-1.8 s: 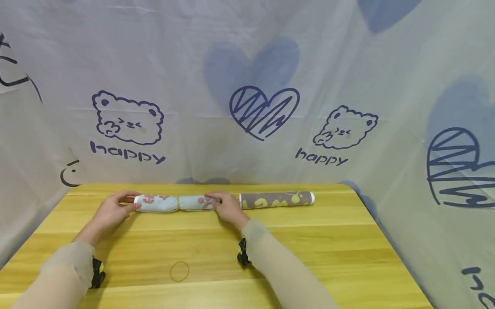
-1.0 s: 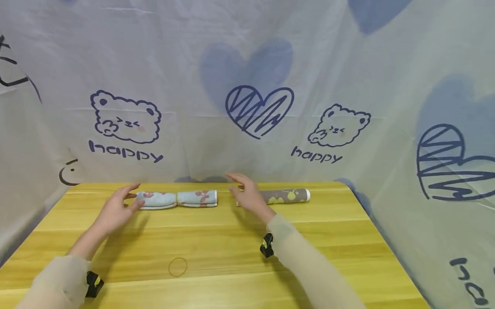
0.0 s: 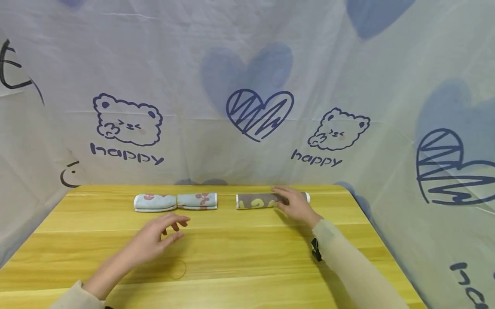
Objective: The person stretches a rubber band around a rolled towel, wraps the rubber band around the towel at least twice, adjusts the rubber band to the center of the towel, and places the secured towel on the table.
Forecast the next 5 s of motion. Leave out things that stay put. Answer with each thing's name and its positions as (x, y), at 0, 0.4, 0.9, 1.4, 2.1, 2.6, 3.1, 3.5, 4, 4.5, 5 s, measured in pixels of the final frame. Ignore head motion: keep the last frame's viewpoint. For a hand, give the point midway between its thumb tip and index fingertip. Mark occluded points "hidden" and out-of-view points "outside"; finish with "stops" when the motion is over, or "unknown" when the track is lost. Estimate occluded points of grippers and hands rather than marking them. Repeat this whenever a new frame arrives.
brown rolled towel with yellow pattern: (271, 201) (271, 201) (268, 203) (266, 212) (266, 230) (264, 228) (262, 220) (259, 223) (260, 224) (266, 217) (271, 214)
yellow rubber band: (178, 270) (178, 270) (178, 270) (179, 270) (192, 245) (203, 216) (222, 199) (227, 199) (232, 201) (235, 206) (250, 210)
left hand: (189, 223) (195, 249) (189, 260) (187, 260) (196, 239) (206, 207) (223, 193) (226, 193) (230, 197) (236, 201) (247, 209)
right hand: (270, 193) (267, 198) (263, 199) (259, 210) (255, 225) (250, 221) (248, 214) (242, 215) (240, 212) (248, 206) (254, 203)

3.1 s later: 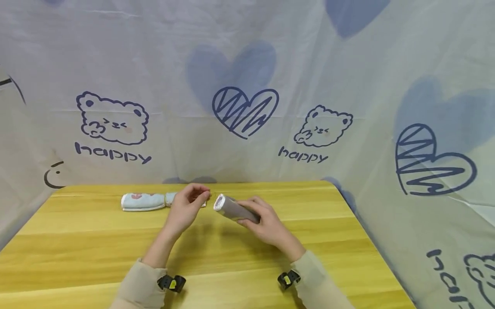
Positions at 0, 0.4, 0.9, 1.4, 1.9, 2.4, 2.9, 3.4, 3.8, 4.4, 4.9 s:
brown rolled towel with yellow pattern: (247, 215) (244, 218) (244, 219) (250, 211) (254, 208) (269, 230) (267, 239) (257, 236) (259, 235) (264, 222) (262, 224)
yellow rubber band: (209, 196) (214, 196) (219, 198) (222, 202) (235, 205) (258, 202) (255, 208) (251, 205) (252, 202) (263, 204) (252, 217)
left hand: (210, 190) (213, 190) (217, 194) (222, 197) (233, 204) (251, 211) (254, 215) (246, 207) (249, 207) (256, 214) (241, 218)
right hand: (235, 210) (229, 212) (227, 209) (235, 202) (240, 199) (261, 188) (257, 195) (252, 190) (250, 189) (274, 176) (271, 178)

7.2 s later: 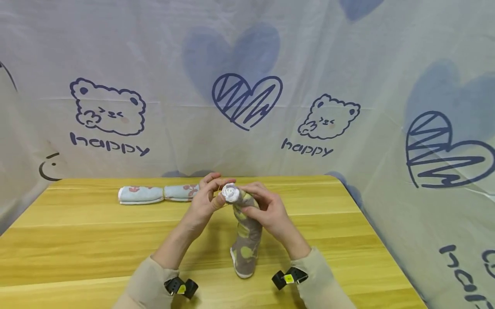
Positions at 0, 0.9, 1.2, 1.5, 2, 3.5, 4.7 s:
brown rolled towel with yellow pattern: (247, 230) (250, 219) (251, 219) (230, 206) (264, 226) (249, 233) (257, 217)
yellow rubber band: (223, 192) (226, 205) (230, 203) (232, 204) (250, 196) (239, 200) (250, 186)
left hand: (230, 186) (235, 205) (235, 204) (239, 208) (249, 212) (248, 206) (238, 183)
right hand: (237, 197) (223, 208) (225, 209) (230, 204) (252, 187) (239, 191) (266, 176)

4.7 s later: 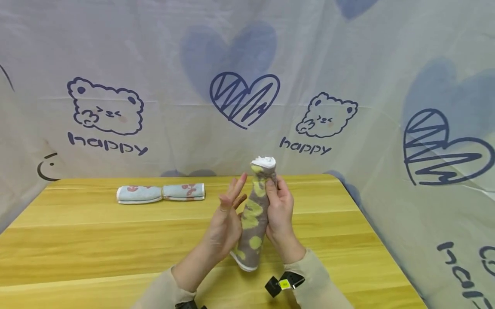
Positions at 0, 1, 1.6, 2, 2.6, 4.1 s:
brown rolled towel with yellow pattern: (254, 215) (247, 209) (240, 206) (241, 208) (240, 218) (202, 230)
yellow rubber band: (247, 185) (217, 187) (225, 200) (223, 202) (223, 196) (204, 189)
left hand: (235, 181) (223, 182) (232, 202) (226, 205) (223, 191) (204, 170)
right hand: (264, 175) (238, 191) (226, 197) (228, 204) (230, 197) (221, 210)

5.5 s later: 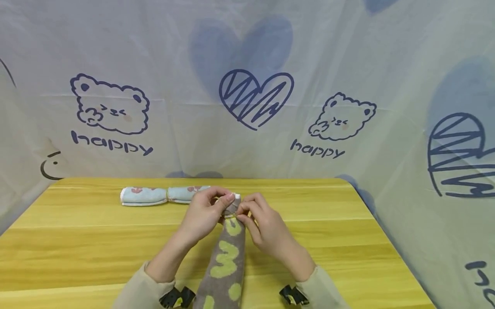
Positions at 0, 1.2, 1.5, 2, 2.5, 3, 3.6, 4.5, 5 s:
brown rolled towel with yellow pattern: (227, 253) (235, 249) (234, 247) (247, 256) (246, 258) (241, 255) (234, 250) (246, 255) (245, 255)
yellow rubber band: (230, 215) (247, 211) (255, 212) (254, 217) (255, 219) (255, 217) (251, 212) (256, 214) (256, 215)
left hand: (233, 195) (238, 192) (251, 210) (253, 214) (253, 219) (250, 215) (244, 207) (251, 208) (251, 210)
right hand: (237, 211) (250, 196) (254, 195) (256, 200) (254, 202) (251, 195) (252, 195) stops

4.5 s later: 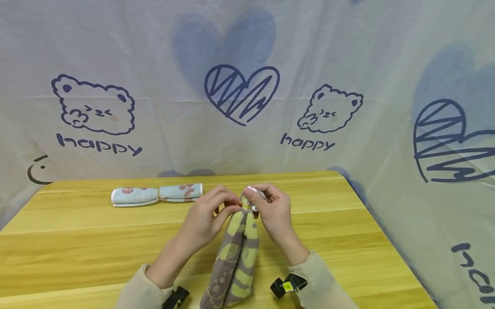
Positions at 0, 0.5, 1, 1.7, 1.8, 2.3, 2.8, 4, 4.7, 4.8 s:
left hand: (239, 203) (240, 206) (243, 213) (233, 204) (235, 203) (241, 204) (239, 205) (236, 208) (242, 206) (241, 206)

